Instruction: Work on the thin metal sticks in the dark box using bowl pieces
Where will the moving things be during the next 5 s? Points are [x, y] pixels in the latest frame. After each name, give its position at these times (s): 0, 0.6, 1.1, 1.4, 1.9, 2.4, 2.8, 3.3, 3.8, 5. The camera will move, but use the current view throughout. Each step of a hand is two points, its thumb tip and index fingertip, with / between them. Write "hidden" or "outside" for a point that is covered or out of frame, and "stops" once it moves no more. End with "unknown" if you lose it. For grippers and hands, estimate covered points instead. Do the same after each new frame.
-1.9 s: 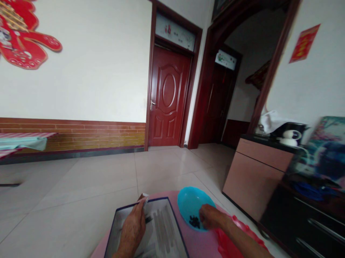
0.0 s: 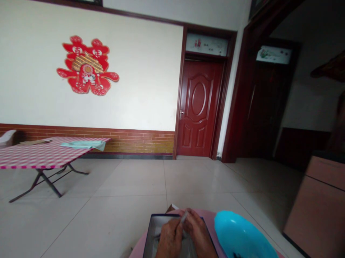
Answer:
clear pen with dark core: [182, 221] [183, 222] [180, 223] [175, 226] hidden hidden hidden hidden hidden hidden
left hand: [181, 222]/[185, 226] [184, 219]/[186, 235] [181, 222]/[183, 235] [176, 230]/[181, 226] [177, 254]/[182, 257] outside [173, 245]/[173, 246] [169, 229]/[170, 230] [172, 226]/[173, 229] [177, 232]/[178, 237]
right hand: [187, 214]/[183, 210] [188, 212]/[182, 216] [185, 216]/[180, 214] [194, 210]/[190, 206] [191, 211]/[187, 208] unknown

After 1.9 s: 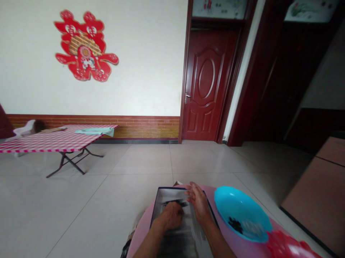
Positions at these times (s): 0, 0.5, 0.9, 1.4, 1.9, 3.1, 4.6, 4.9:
clear pen barrel: hidden hidden hidden hidden [187, 202] hidden [174, 183] [171, 183]
left hand: [180, 215]/[185, 218] [177, 222]/[181, 221] [177, 209]/[177, 210] [174, 198]/[175, 199] [176, 196]/[177, 198] [181, 201]/[182, 204] [174, 183]/[176, 180] [172, 182]/[174, 182]

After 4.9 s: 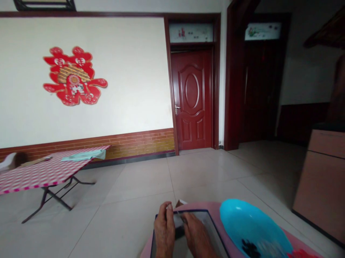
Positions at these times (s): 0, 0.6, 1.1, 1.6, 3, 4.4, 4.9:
clear pen barrel: [169, 208] [188, 216] [188, 217] [186, 216] [182, 217] [182, 211] [184, 216]
thin dark pen refill: [178, 215] [201, 204] [194, 211] hidden hidden hidden hidden
small pen tip: hidden hidden hidden hidden [245, 241] [185, 210] [185, 214]
left hand: [170, 207]/[172, 206] [185, 223]/[190, 217] [185, 223]/[190, 216] [187, 219]/[189, 217] [183, 220]/[186, 215] [182, 216]/[185, 208] [183, 219]/[187, 216]
right hand: [186, 223]/[180, 218] [200, 203]/[213, 192] [199, 204]/[199, 200] [190, 211]/[188, 212] [255, 243]/[247, 243] [187, 210]/[184, 207] [186, 214]/[182, 212]

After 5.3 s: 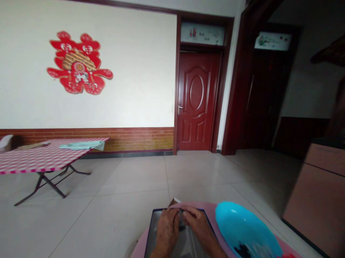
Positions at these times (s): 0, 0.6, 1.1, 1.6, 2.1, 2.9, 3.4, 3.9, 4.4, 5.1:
clear pen barrel: [181, 214] [184, 216] [184, 217] [185, 218] [184, 218] [183, 218] [166, 200] [167, 203] [174, 206] [177, 206]
left hand: [177, 214]/[181, 211] [179, 217]/[185, 214] [180, 218]/[185, 215] [179, 218]/[184, 215] [180, 219]/[184, 217] [181, 218]/[185, 214] [171, 204]/[168, 201] [168, 205]/[166, 200] [174, 208]/[173, 203] [177, 213]/[177, 205]
right hand: [184, 213]/[178, 209] [187, 208]/[184, 216] [186, 210]/[184, 217] [187, 211]/[185, 218] [186, 210]/[185, 221] [187, 210]/[186, 222] [176, 213]/[175, 230] [189, 208]/[185, 215] [194, 200]/[188, 198] [262, 251]/[246, 242]

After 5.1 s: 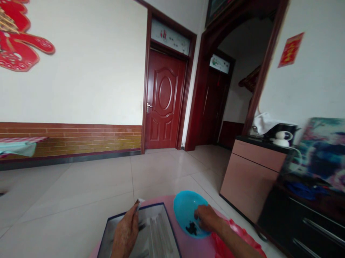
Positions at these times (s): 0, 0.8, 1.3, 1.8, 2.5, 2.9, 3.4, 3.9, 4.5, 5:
clear pen barrel: [137, 206] [139, 209] [143, 208] [143, 211] [143, 211] [145, 213] stops
clear pen cap: hidden [184, 198] [149, 202] [145, 206] [146, 204] [147, 207] [145, 210] stops
left hand: [136, 213]/[138, 205] [139, 212]/[142, 202] [141, 213]/[146, 201] [142, 214]/[146, 203] [144, 210]/[146, 221] [145, 211]/[147, 223] [145, 207]/[145, 225] [142, 213]/[144, 225] [142, 213]/[145, 219] [142, 215]/[144, 220]
right hand: [204, 222]/[195, 220] [180, 201]/[176, 200] [149, 203]/[150, 199] [147, 203]/[146, 201] [146, 203]/[145, 200] [147, 204]/[145, 210] [146, 204]/[144, 209] [146, 206]/[147, 205] [146, 206]/[148, 206] [146, 207]/[148, 209]

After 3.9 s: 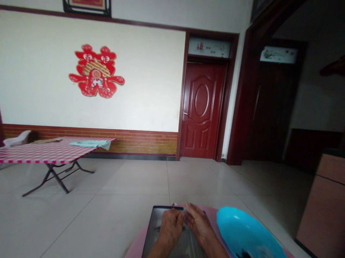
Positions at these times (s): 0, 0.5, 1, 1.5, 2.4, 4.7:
left hand: [182, 213]/[184, 226] [182, 213]/[185, 221] [182, 215]/[184, 222] [187, 215]/[186, 230] [181, 221]/[184, 219] [172, 216]/[170, 218]

